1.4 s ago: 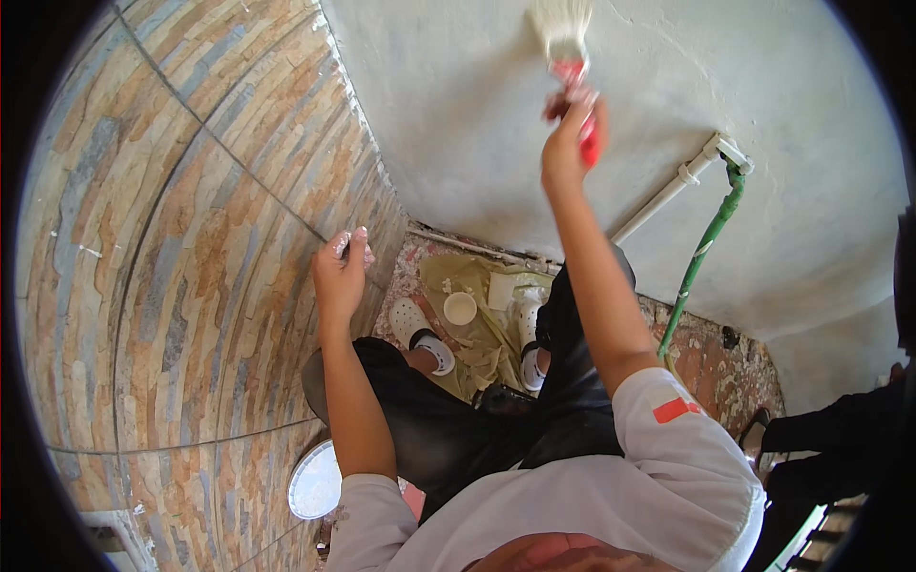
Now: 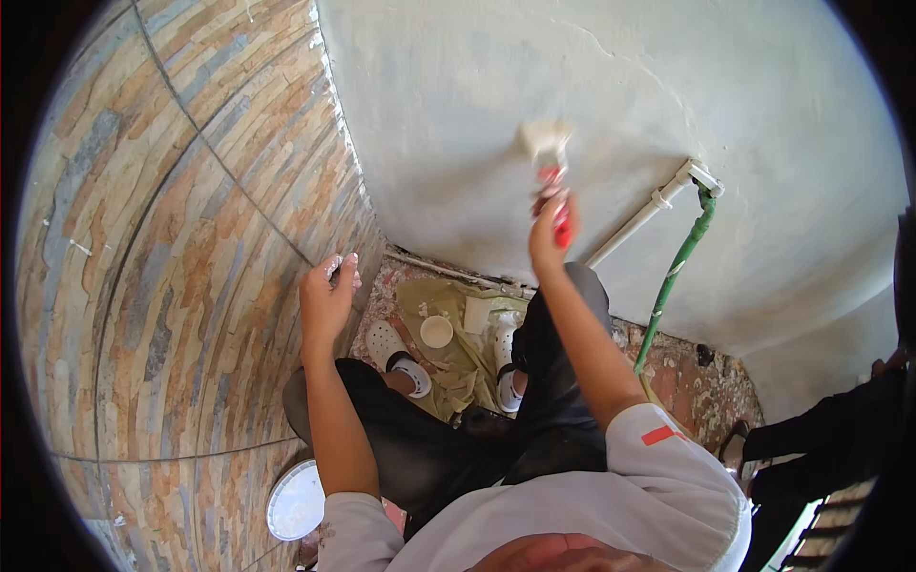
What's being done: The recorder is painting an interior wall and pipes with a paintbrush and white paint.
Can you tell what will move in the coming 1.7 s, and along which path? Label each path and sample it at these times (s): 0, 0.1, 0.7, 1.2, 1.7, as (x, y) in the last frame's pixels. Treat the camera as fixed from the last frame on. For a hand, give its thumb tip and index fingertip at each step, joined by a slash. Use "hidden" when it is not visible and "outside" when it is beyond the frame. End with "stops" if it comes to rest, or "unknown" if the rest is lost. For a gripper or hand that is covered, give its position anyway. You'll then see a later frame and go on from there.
red-handled paintbrush: (551, 174) (529, 221) (539, 210) (606, 128) (625, 184)
right hand: (559, 186)/(545, 188) (534, 223)/(523, 228) (534, 227)/(525, 226) (617, 153)/(600, 145) (628, 210)/(616, 204)

